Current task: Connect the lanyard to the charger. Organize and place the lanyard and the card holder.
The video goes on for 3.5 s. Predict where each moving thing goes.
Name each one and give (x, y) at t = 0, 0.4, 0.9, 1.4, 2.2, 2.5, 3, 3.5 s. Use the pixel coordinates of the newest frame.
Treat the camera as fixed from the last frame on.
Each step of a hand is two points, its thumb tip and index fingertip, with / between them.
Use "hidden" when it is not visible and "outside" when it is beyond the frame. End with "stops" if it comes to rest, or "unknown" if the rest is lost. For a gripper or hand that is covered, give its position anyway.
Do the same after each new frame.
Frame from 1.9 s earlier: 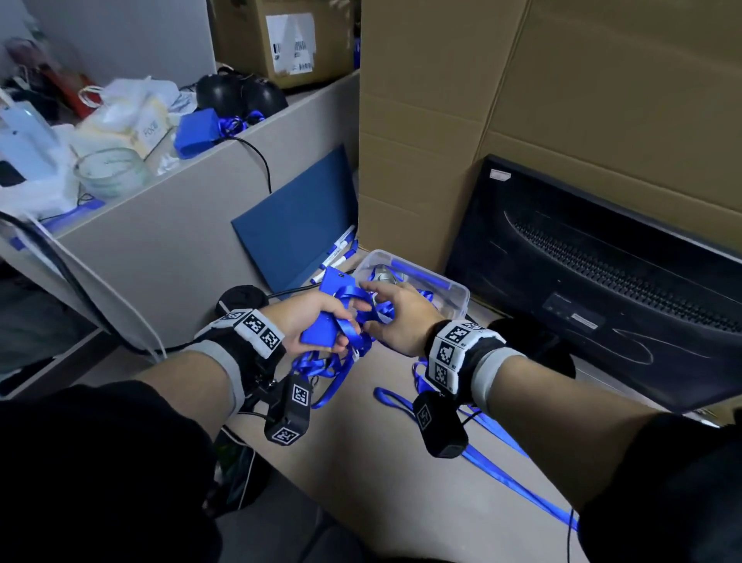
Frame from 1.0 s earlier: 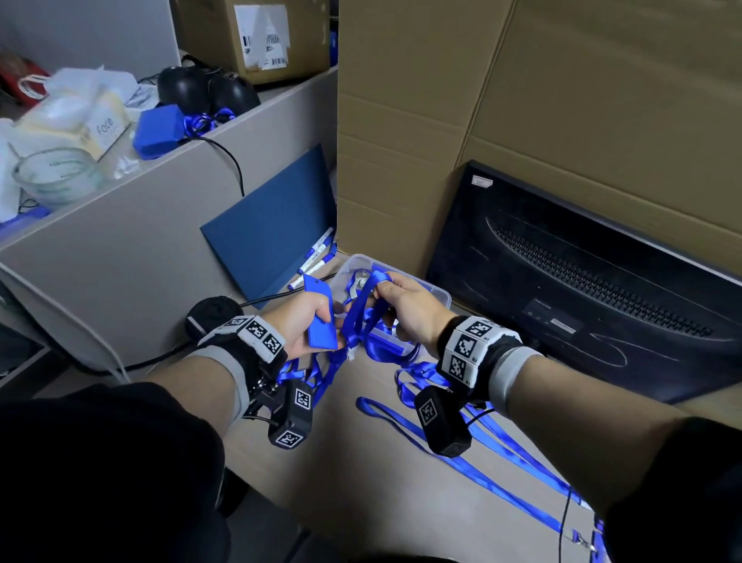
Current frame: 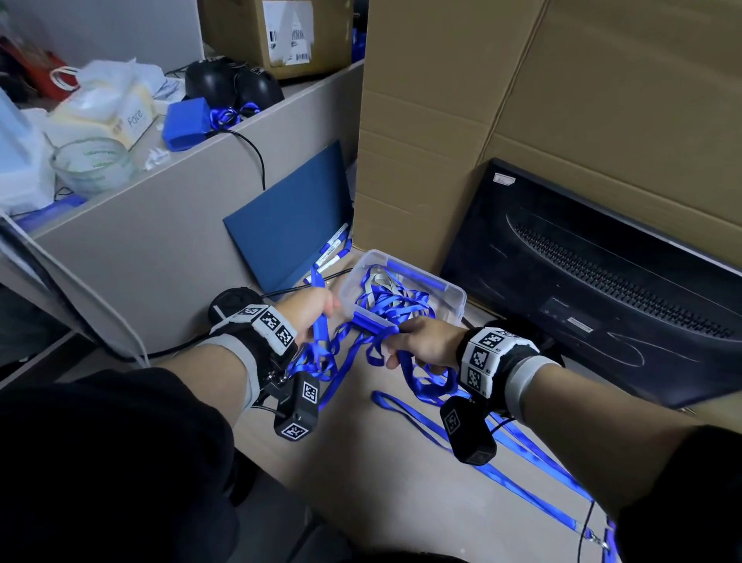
blue card holder with paper insert: (319, 311) (388, 323) (523, 384) (605, 474) (580, 458) (587, 457) (603, 460) (644, 462)
blue lanyard with metal clip: (415, 369) (443, 391) (566, 484) outside outside outside outside outside
left hand: (332, 312)/(345, 307) (389, 336)/(408, 332) (527, 394)/(535, 376) (624, 489)/(614, 481) (618, 455)/(600, 465) (635, 469)/(614, 472) (644, 478)/(631, 469) (644, 463)/(667, 446)
right hand: (391, 343)/(391, 360) (429, 387)/(420, 389) (557, 491)/(574, 499) outside (641, 509)/(635, 518) (642, 508)/(635, 517) (644, 509)/(635, 512) (633, 506)/(676, 466)

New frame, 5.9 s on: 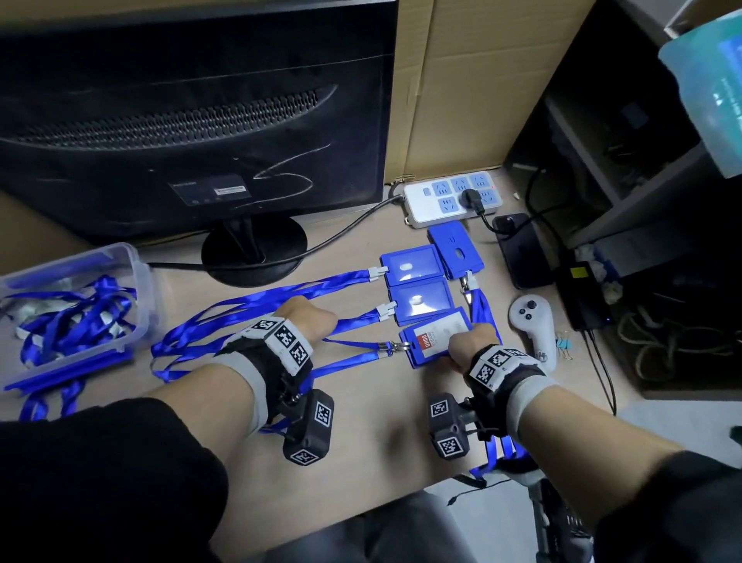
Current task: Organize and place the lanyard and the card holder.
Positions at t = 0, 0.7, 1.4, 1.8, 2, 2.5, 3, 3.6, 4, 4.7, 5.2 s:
blue lanyard with metal clip: (325, 362) (314, 367) (304, 380) (270, 387) (248, 391) (236, 394) (306, 374) (353, 364) (350, 366) (300, 366) (300, 366)
left hand: (317, 329)/(312, 327) (317, 356)/(314, 349) (302, 375)/(299, 364) (248, 394)/(245, 394) (201, 411)/(192, 411) (168, 400)/(167, 401) (327, 335)/(332, 336) (410, 328)/(412, 332) (411, 331)/(413, 335) (411, 270)/(410, 280) (418, 261)/(417, 270)
right hand: (446, 345)/(454, 340) (414, 345)/(416, 340) (344, 337)/(335, 348) (325, 329)/(322, 340) (310, 324)/(310, 340) (317, 324)/(320, 338) (439, 324)/(441, 330) (439, 345)/(446, 346) (436, 342)/(444, 337) (462, 275)/(478, 256) (459, 270)/(484, 252)

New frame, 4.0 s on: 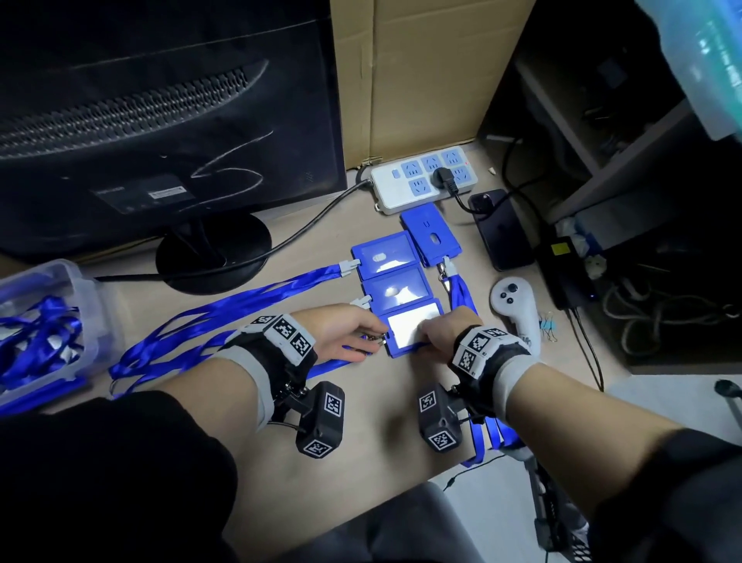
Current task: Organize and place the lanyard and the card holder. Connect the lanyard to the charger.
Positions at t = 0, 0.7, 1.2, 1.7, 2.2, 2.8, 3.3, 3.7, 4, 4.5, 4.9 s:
blue lanyard with metal clip: (328, 367) (273, 377) stops
blue card holder: hidden (427, 229) (430, 229) (460, 219) (266, 347) (13, 457) (41, 442) (78, 425) (107, 394) (6, 426) outside
blue lanyard with white clip: hidden (489, 378) (489, 378) (473, 351) (423, 512) (222, 458) (173, 477) (188, 465) (195, 418) (126, 304) (71, 398)
left hand: (384, 328)/(388, 332) (379, 263)/(379, 274) (386, 253)/(387, 262) (399, 262)/(402, 238) (317, 333)/(303, 328) (80, 395)/(51, 429) (60, 436)/(120, 388) (116, 380)/(143, 380) (99, 343)/(139, 337) outside/(1, 374) outside
right hand: (413, 336)/(423, 328) (436, 262)/(452, 241) (434, 257)/(458, 236) (437, 243)/(483, 234) (317, 307)/(341, 351) (138, 407)/(118, 371) (102, 418)/(79, 404) (133, 396)/(112, 387) (105, 322)/(85, 303) (149, 226)/(138, 205) (22, 381)/(26, 396)

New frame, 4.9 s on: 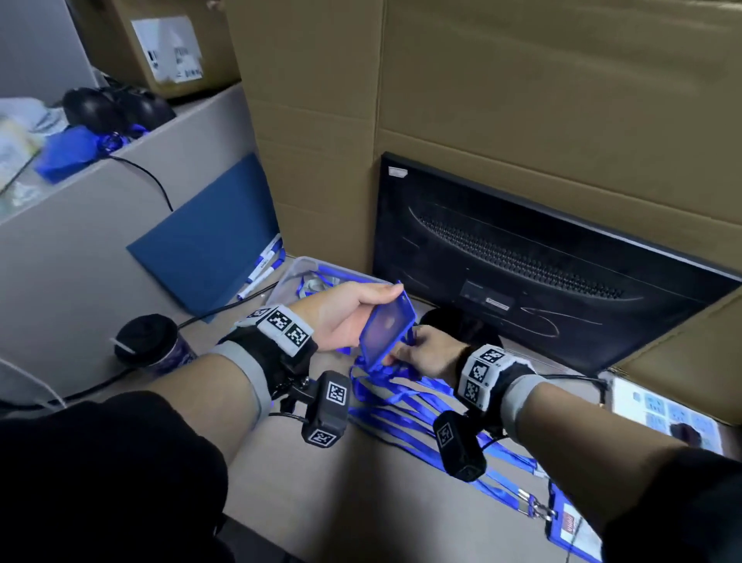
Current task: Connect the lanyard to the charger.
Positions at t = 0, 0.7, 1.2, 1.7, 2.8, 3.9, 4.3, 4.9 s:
blue card holder: (387, 329) (274, 310) hidden hidden (268, 223) (505, 385) (472, 374) (449, 367)
blue lanyard with white clip: (392, 374) (328, 306) (325, 305) (325, 305) hidden hidden hidden hidden
blue lanyard with white clip: (248, 352) (248, 352) (232, 367) (238, 364) (337, 299) (549, 530) (557, 534) (507, 506)
left hand: (410, 295)/(410, 313) (282, 310)/(282, 301) (244, 370)/(245, 365) (245, 372)/(247, 379) (280, 244)/(293, 222) (508, 430)/(526, 422) (492, 416)/(501, 396) (470, 411)/(477, 401)
right hand: (388, 348)/(389, 358) (335, 299)/(360, 281) (309, 362)/(301, 355) (306, 363)/(299, 357) (350, 325)/(358, 338) (530, 425)/(513, 434) (492, 431)/(500, 450) (479, 406)/(466, 415)

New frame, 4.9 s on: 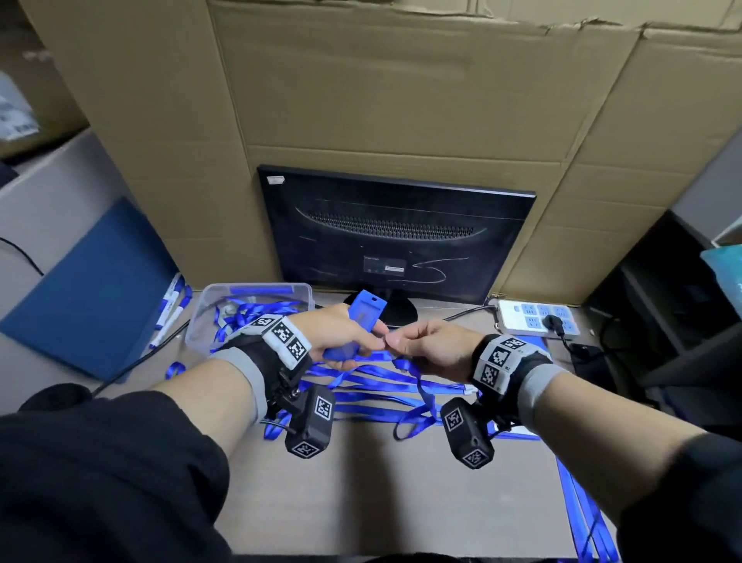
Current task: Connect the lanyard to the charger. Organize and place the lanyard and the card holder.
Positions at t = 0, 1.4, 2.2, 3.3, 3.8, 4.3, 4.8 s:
blue card holder: (358, 322) (336, 329) (352, 335) (404, 307) (498, 392) (517, 469) (517, 457)
blue lanyard with white clip: (422, 395) (384, 391) (385, 390) (345, 386) (382, 378) (395, 430) (400, 432)
left hand: (384, 347)/(388, 339) (359, 310)/(349, 328) (373, 308)/(352, 329) (396, 325)/(382, 341) (412, 383)/(394, 400) (427, 443)/(425, 457) (430, 442)/(428, 454)
right hand: (389, 342)/(383, 353) (399, 320)/(390, 321) (385, 319)/(382, 320) (411, 311)/(423, 307) (515, 397)/(520, 379) (520, 476)/(534, 474) (529, 471)/(549, 472)

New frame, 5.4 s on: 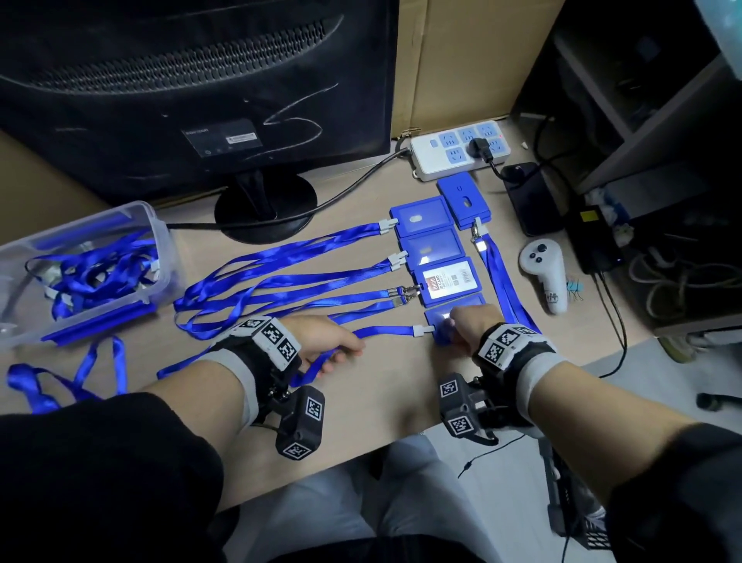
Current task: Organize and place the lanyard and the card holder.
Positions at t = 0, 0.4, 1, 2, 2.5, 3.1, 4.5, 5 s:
blue lanyard with white clip: (325, 354) (312, 363) (261, 383) (362, 350) stops
blue card holder: (464, 200) (464, 200) (464, 200) (464, 200) (464, 200) (460, 197) (441, 217) (262, 268)
blue lanyard with white clip: (506, 290) (506, 290) (506, 290) (506, 290) (506, 290) (506, 290) (544, 343) (369, 360)
left hand: (363, 346)/(357, 358) (322, 375)/(307, 384) (191, 412)/(192, 416) (399, 296)/(400, 306) (430, 306)/(436, 312) (425, 229)/(421, 240) (478, 219)/(462, 212) (302, 242)/(272, 267)
right hand: (446, 315)/(445, 320) (347, 324)/(336, 337) (325, 333)/(330, 348) (479, 302)/(481, 301) (481, 317)/(476, 318) (465, 211)/(476, 196) (479, 214)/(485, 237) (326, 251)/(320, 272)

